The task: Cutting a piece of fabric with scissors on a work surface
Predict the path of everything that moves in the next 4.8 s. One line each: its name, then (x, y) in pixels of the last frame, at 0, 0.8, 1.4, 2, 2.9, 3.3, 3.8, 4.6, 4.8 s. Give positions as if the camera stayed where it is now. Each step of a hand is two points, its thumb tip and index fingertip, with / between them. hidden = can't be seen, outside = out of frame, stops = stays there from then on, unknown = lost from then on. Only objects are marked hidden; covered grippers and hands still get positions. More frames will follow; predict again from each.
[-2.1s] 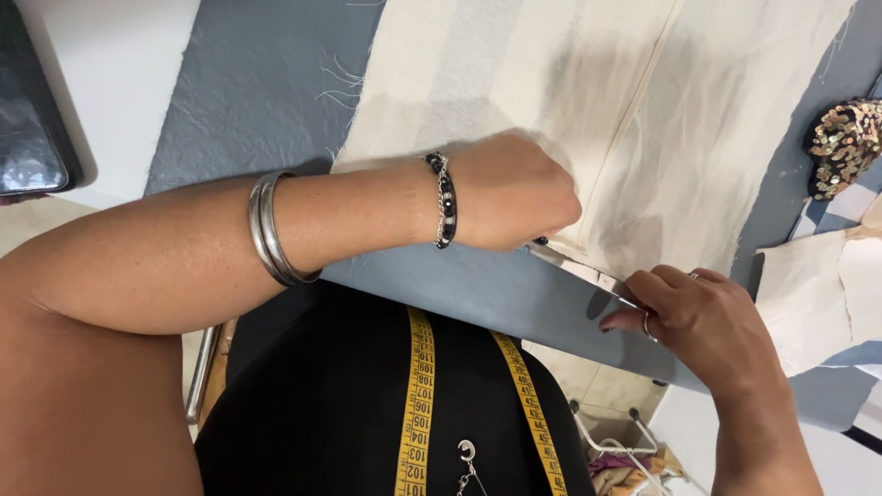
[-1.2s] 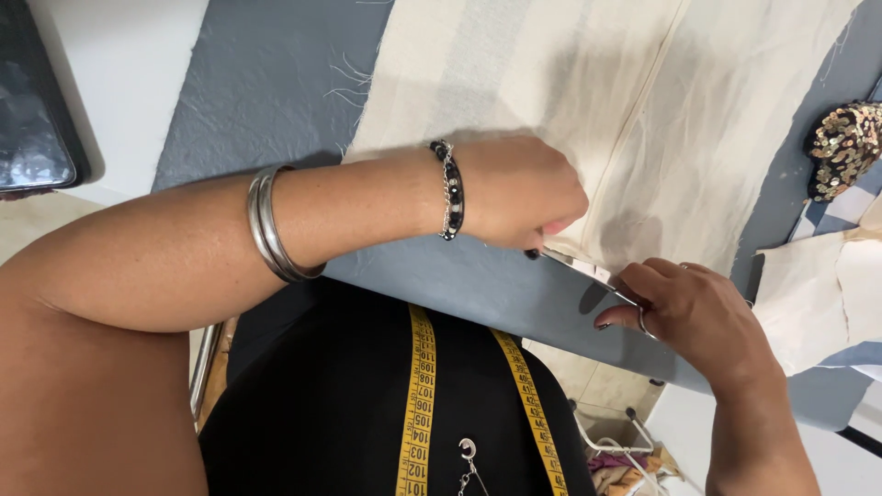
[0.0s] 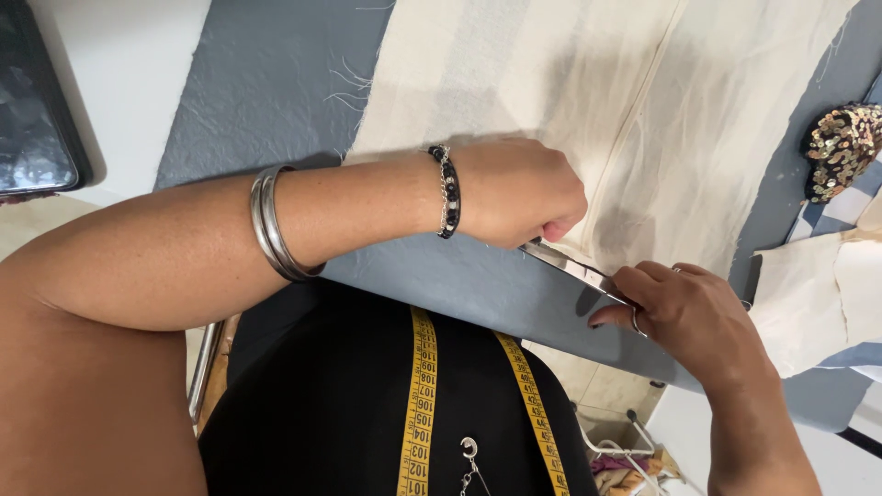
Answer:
metal scissors: (599, 281) (590, 281) (604, 259) (611, 253) (674, 231) (647, 275) (630, 282) (621, 264) (620, 263)
cream fabric piece with blue-striped layer: (613, 96) (621, 95) (625, 96) (649, 120) (670, 126) (673, 123) (649, 114) (639, 114) (638, 114)
left hand: (510, 209)/(526, 237) (539, 219)/(555, 235) (570, 225)/(595, 219) (570, 205)/(603, 179) (577, 223)/(598, 232) (572, 224)/(588, 237) (563, 224)/(610, 235) (542, 237)/(529, 217) (549, 214)/(522, 219)
right hand: (594, 318)/(633, 300) (584, 325)/(629, 305) (587, 279)/(628, 247) (585, 261)/(601, 263) (635, 241)/(646, 246) (601, 335)/(643, 304) (629, 326)/(661, 304) (623, 304)/(648, 280) (623, 303)/(649, 278)

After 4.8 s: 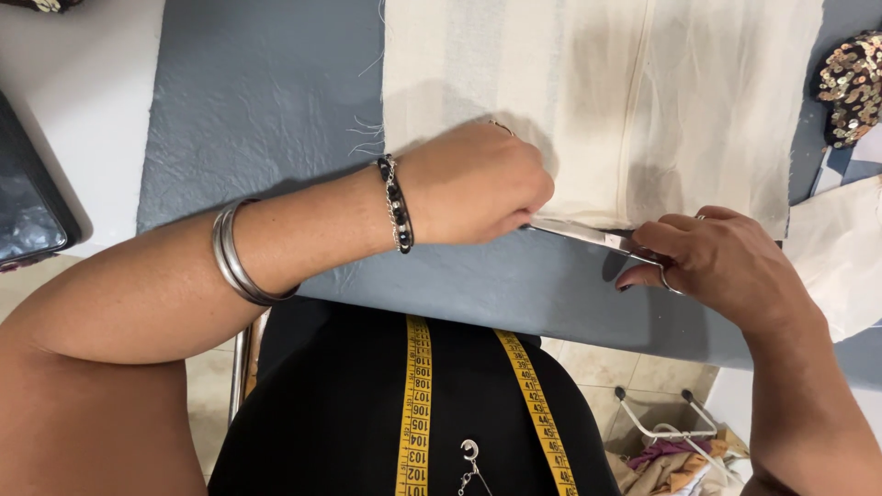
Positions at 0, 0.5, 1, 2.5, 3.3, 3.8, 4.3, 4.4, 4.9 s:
metal scissors: (617, 242) (617, 244) (618, 242) (607, 240) (582, 239) (577, 245) (571, 240) (568, 239) (561, 239)
cream fabric piece with blue-striped layer: (599, 90) (597, 91) (599, 92) (607, 66) (626, 59) (659, 83) (668, 68) (669, 74) (666, 93)
left hand: (526, 204)/(500, 213) (513, 187)/(505, 203) (521, 221)/(508, 205) (499, 174)/(509, 203) (513, 193)/(529, 205) (540, 218)/(526, 223) (477, 212)/(486, 220) (469, 212)/(486, 219) (487, 208)/(494, 218)
right hand: (625, 283)/(649, 255) (625, 280)/(645, 254) (625, 268)/(650, 250) (614, 272)/(631, 249) (597, 277)/(615, 250) (592, 275)/(626, 256) (588, 286)/(621, 252) stops

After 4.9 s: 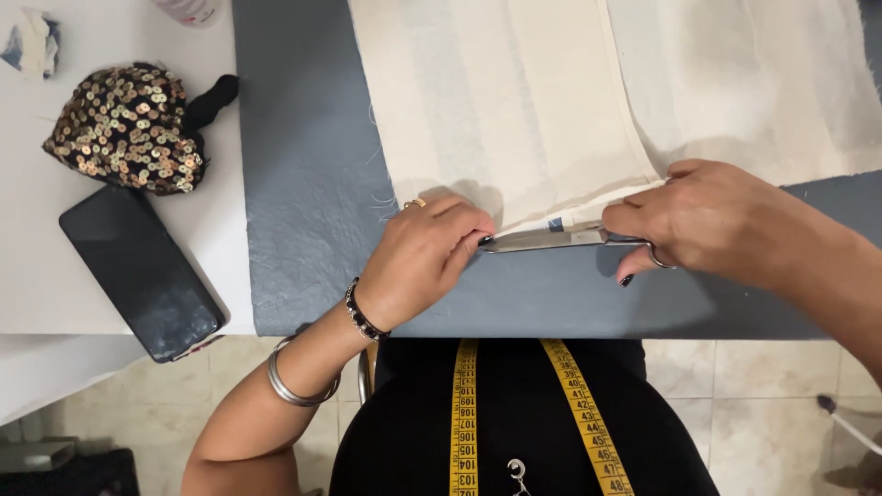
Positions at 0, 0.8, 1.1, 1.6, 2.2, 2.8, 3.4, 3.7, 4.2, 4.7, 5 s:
metal scissors: (586, 237) (576, 262) (579, 260) (590, 265) (585, 268) (581, 269) (561, 267) stops
cream fabric piece with blue-striped layer: (604, 83) (591, 118) (583, 129) (557, 141) (552, 143) (554, 142) (542, 105) stops
left hand: (478, 230)/(489, 237) (487, 252)/(494, 257) (469, 288)/(463, 264) (454, 269)/(450, 274) (450, 270)/(454, 271) (439, 270)/(458, 266) (444, 272)/(456, 272) (425, 290)/(424, 277) (435, 297)/(421, 282) (423, 281)/(425, 278) (421, 276)/(420, 282)
right hand: (623, 277)/(646, 233) (610, 291)/(618, 245) (610, 282)/(630, 246) (630, 291)/(626, 240) (623, 290)/(621, 251) (617, 292)/(618, 254) (590, 288)/(617, 256) (603, 300)/(622, 261) (599, 285)/(613, 261) (596, 288)/(600, 260) (596, 285)/(612, 264)

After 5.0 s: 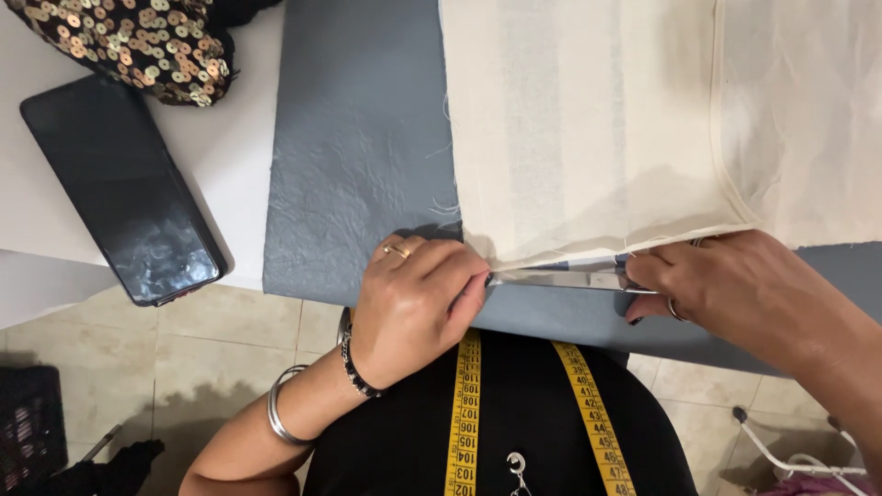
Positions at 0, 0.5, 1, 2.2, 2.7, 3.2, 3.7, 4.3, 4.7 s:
metal scissors: (604, 280) (595, 280) (682, 266) (741, 208) outside outside (788, 176) (764, 239) (752, 253)
cream fabric piece with blue-striped layer: (668, 110) (683, 123) (749, 51) (714, 69) (593, 63) (569, 38) (585, 13) (633, 55) (601, 64)
left hand: (479, 268)/(475, 274) (484, 269)/(485, 270) (543, 325)/(544, 320) outside (338, 118)/(299, 114) (331, 24)/(281, 4) (715, 181)/(791, 142) (704, 266)/(714, 264) (711, 286)/(718, 299)
right hand: (635, 302)/(656, 283) (620, 301)/(655, 284) (714, 279)/(729, 228) (710, 258)/(716, 239) outside (821, 175)/(818, 151) (758, 211)/(760, 208) (747, 292)/(719, 269) (713, 293)/(716, 301)

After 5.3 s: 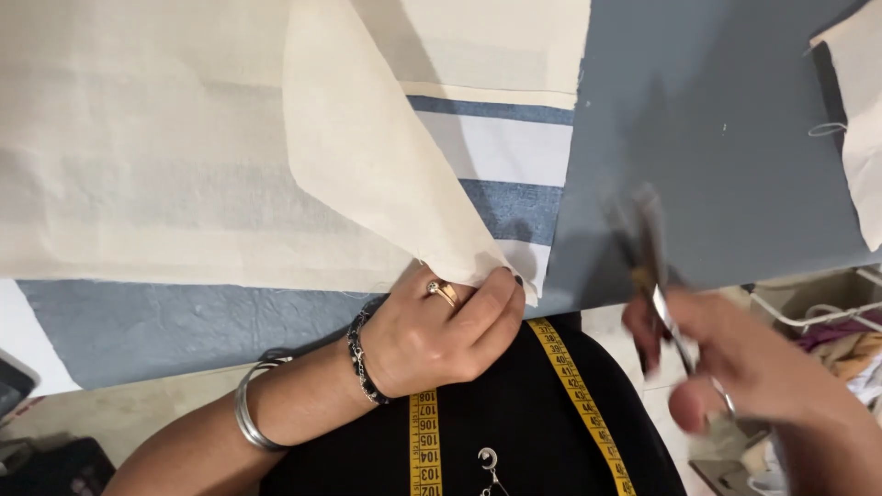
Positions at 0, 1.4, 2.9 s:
metal scissors: (661, 306) (624, 340) (647, 288)
cream fabric piece with blue-striped layer: (283, 124) (314, 140) (283, 155)
left hand: (511, 283)/(511, 290) (503, 275)/(505, 274) (538, 300)/(515, 278)
right hand: (684, 400)/(649, 362) (641, 401)/(686, 400) (657, 347)/(684, 312)

